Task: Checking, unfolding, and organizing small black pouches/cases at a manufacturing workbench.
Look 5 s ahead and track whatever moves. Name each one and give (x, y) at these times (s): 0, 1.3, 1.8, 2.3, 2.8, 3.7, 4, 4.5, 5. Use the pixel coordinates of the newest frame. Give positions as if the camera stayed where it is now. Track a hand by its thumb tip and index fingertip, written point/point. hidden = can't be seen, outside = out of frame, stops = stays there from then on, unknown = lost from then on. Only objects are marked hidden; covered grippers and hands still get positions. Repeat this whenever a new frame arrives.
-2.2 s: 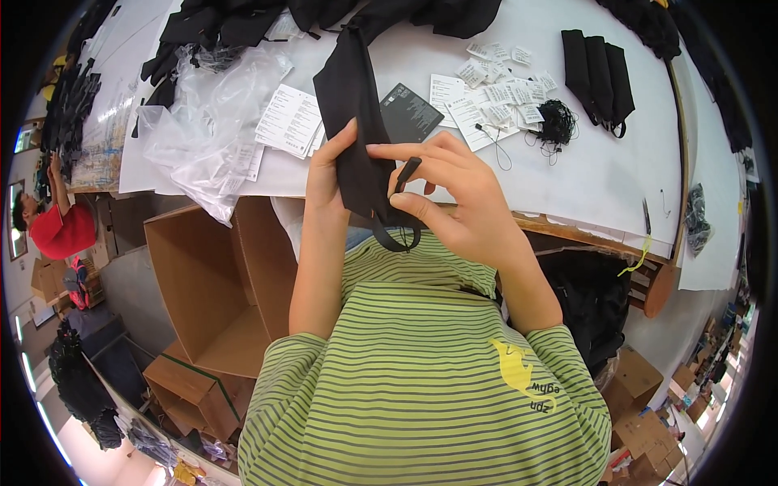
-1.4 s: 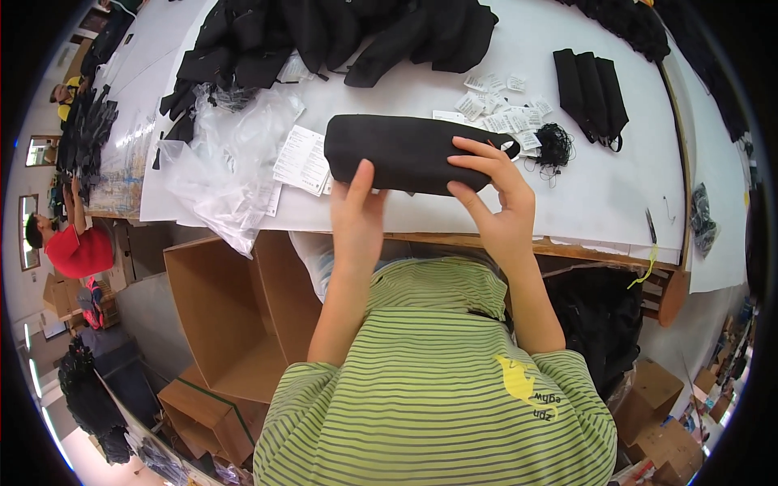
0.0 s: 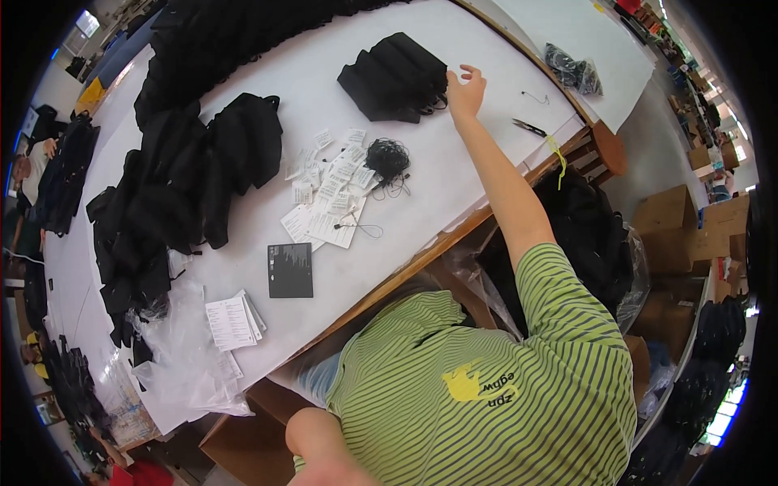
black zippered pouch: (215, 200) (215, 200) (215, 200) (215, 200) (215, 200) (215, 200) (215, 200) (210, 201) (274, 257)
black and white folded hang tag: (229, 323) (229, 323) (232, 321) (248, 324) (302, 312) (327, 331) (346, 330) (339, 295) (358, 292)
black tag string fastener: hidden (409, 177) (404, 162) (401, 217) (357, 234) (325, 305) (329, 311) (340, 287) (350, 281)
left hand: outside (231, 324)/(204, 319) (220, 327)/(208, 329) (270, 319)/(236, 311) (320, 306)/(286, 294) (306, 318)/(317, 308) (319, 310)/(320, 309) (223, 230)/(196, 226) (242, 249)/(231, 240)
right hand: (447, 76)/(461, 70) (414, 175)/(421, 172) (407, 139)/(404, 141) (408, 213)/(410, 203) (363, 243)/(368, 239) (332, 307)/(331, 298) (333, 311)/(336, 304) (347, 291)/(352, 287) (358, 285)/(361, 281)

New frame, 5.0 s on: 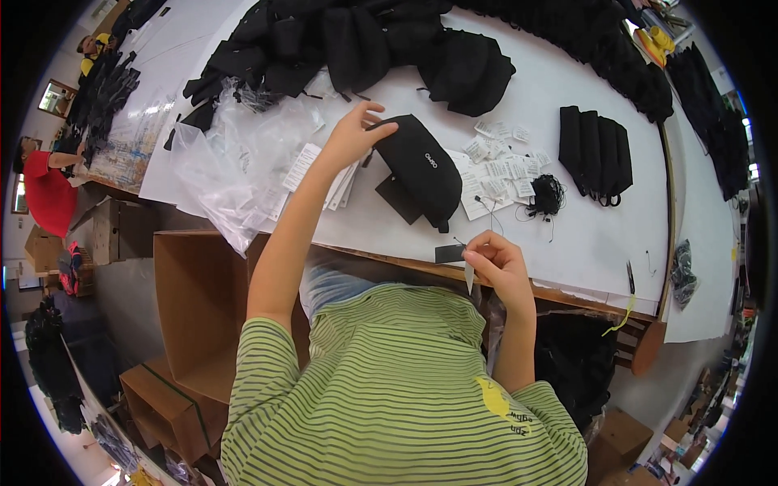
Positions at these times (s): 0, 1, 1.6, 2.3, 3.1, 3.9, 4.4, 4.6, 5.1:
black zippered pouch: (419, 168) (399, 180) stops
black and white folded hang tag: (455, 258) (433, 238) (438, 261) (409, 274) (380, 270) (392, 259) (400, 252) (402, 253) (408, 251)
black tag string fastener: (462, 245) (435, 231) (438, 235) (429, 244) (387, 240) (361, 244) (403, 223) (404, 226) (401, 232)
left hand: (395, 135)/(389, 120) (424, 239)/(428, 226) (395, 213)/(396, 212) (419, 227)/(422, 230) (377, 208)/(386, 213) (359, 206)/(365, 209) (393, 227)/(393, 230) (394, 234)/(394, 236) (393, 238)/(390, 242)
right hand: (465, 254)/(468, 253) (442, 236)/(443, 232) (468, 230)/(477, 226) (422, 263)/(425, 252) (397, 256)/(400, 252) (372, 257)/(373, 245) (412, 220)/(406, 225) (415, 222)/(407, 228) (408, 229)/(406, 230)

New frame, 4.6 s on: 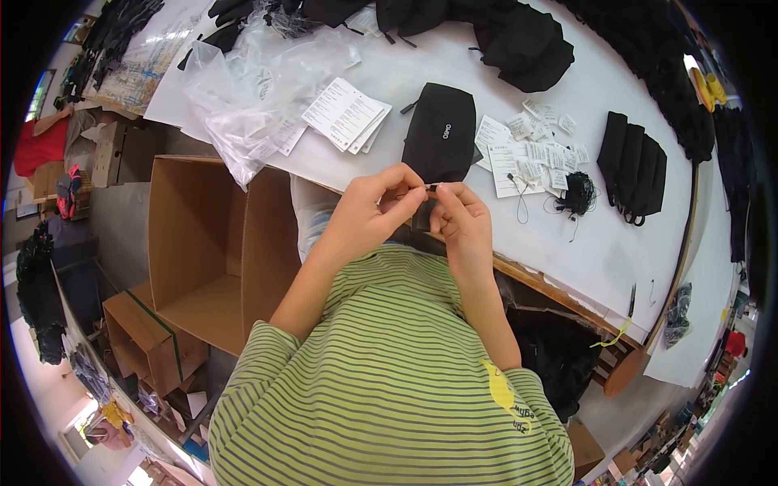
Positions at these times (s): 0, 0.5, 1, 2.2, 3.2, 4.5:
black zippered pouch: (439, 135) (439, 135) (439, 135) (439, 135) (459, 182) (442, 204)
black and white folded hang tag: (422, 217) (430, 216) (433, 230) (445, 228) (449, 266) (464, 278)
black tag string fastener: (432, 188) (428, 194) (431, 204) (431, 204) hidden hidden
left hand: (421, 195)/(418, 197) (418, 199)/(412, 202) (422, 209)/(414, 208) (423, 213)/(420, 211) (425, 189)/(447, 173) (408, 216)/(429, 200)
right hand: (445, 187)/(434, 191) (436, 193)/(432, 193) (437, 204)/(435, 206) (445, 203)/(444, 197) (493, 181)/(482, 152) (471, 205)/(455, 179)

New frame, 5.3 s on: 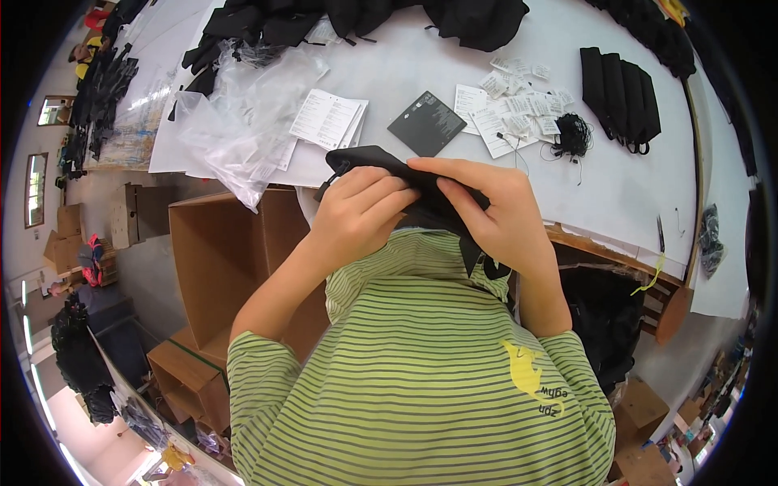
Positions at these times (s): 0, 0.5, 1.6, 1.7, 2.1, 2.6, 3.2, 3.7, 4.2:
black zippered pouch: (419, 192) (416, 197) (389, 220) (394, 219) (391, 215) (423, 212) (447, 224) (448, 215) (479, 169)
black and white folded hang tag: (470, 254) (471, 257) (505, 204) (516, 203) (550, 185) (531, 139) (442, 208) hidden hidden
black tag string fastener: hidden hidden (473, 202) (479, 196) (508, 166) hidden hidden hidden hidden
left hand: (399, 206)/(411, 191) (391, 219)/(409, 204) (390, 242)/(391, 238) (392, 245)/(394, 240) (381, 223)/(373, 209) (405, 228)/(397, 213) (439, 226)/(443, 211) (497, 85)/(483, 66) (487, 133)/(490, 124)
right hand: (450, 184)/(425, 162) (441, 177)/(417, 159) (482, 236)/(475, 178) (492, 235)/(483, 170) (544, 194)/(543, 195) (541, 133)/(526, 139) (457, 233)/(473, 226) (473, 246)/(480, 233) (502, 204)/(508, 195)

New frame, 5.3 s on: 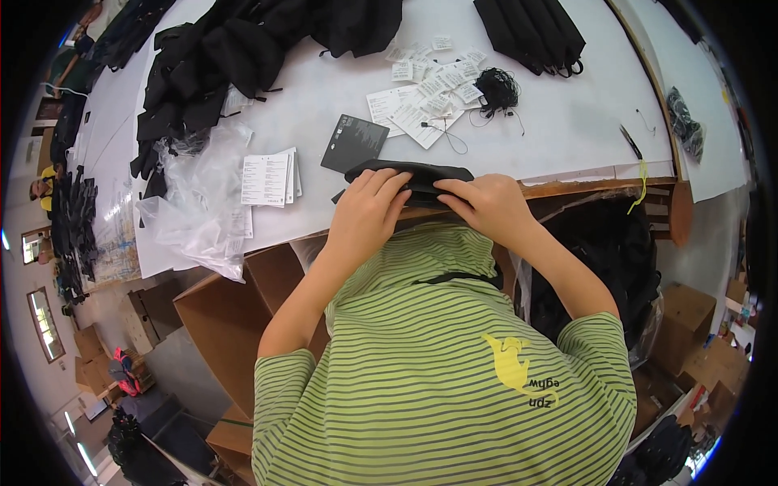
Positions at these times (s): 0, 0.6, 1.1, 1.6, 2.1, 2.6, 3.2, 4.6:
black zippered pouch: (416, 182) (414, 179) (417, 161) (353, 171) (383, 190) (366, 188) (321, 183) (308, 181)
left hand: (410, 198)/(406, 178) (409, 202)/(411, 188) (411, 169)/(404, 148) (353, 171)/(340, 153) (384, 186)/(381, 171) (361, 171)/(369, 162) (314, 174)/(320, 156) (302, 182)/(294, 164)
right hand: (445, 200)/(446, 188) (442, 183)/(448, 180) (442, 176)/(445, 157) (407, 172)/(403, 176) (410, 151)/(400, 143) (386, 180)/(392, 172) (366, 245)/(374, 237) (375, 208)/(379, 189)

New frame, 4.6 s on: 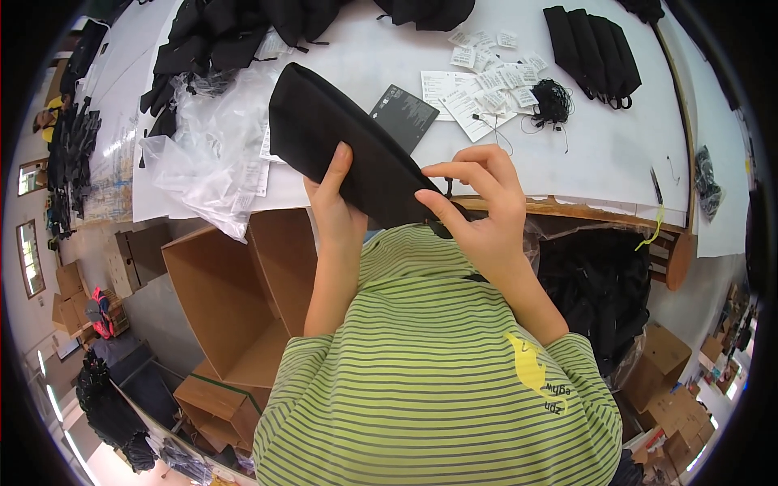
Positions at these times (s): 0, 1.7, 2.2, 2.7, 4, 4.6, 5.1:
black zippered pouch: (353, 148) (371, 152) (383, 154) (376, 158) (400, 161) (402, 163) (395, 170)
left hand: (344, 147)/(334, 125) (378, 172)/(362, 156) (325, 148)/(316, 145) (416, 191)/(414, 180) (404, 182)/(399, 176) (402, 184)/(400, 188) (414, 192)/(420, 210)
right hand: (425, 195)/(435, 176) (441, 186)/(439, 151) (460, 190)/(450, 159) (457, 192)/(442, 161) (446, 185)/(445, 160) (444, 183)/(445, 152) (437, 196)/(440, 160)

